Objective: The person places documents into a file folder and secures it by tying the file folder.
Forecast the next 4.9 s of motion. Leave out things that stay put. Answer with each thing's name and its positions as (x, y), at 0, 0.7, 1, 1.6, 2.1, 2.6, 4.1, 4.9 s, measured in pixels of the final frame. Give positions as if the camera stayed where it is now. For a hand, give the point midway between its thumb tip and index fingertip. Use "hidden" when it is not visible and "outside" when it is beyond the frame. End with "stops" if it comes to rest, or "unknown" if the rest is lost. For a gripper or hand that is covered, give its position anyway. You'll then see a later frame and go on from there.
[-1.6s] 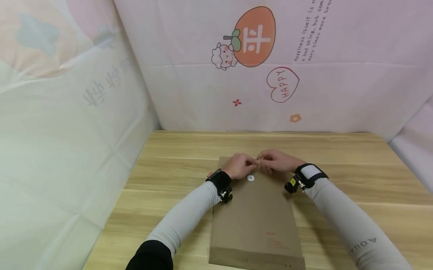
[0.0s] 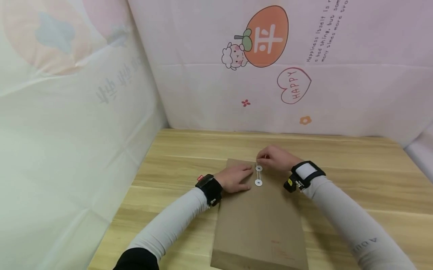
brown string-tie file folder: (260, 214) (260, 214) (260, 214) (260, 214) (260, 214) (260, 214) (261, 212) (262, 189)
white closure string: (258, 168) (257, 168) (257, 169) (258, 169) (259, 170) (259, 170) (260, 174) (262, 155)
right hand: (262, 163) (257, 164) (258, 164) (259, 164) (262, 164) (265, 162) (279, 213) (276, 189)

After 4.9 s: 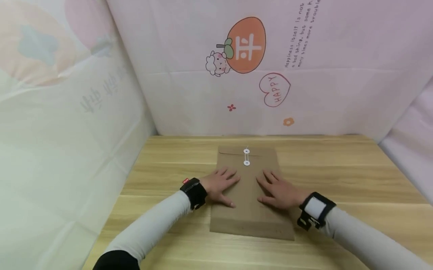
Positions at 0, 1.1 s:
brown string-tie file folder: (250, 189) (249, 178)

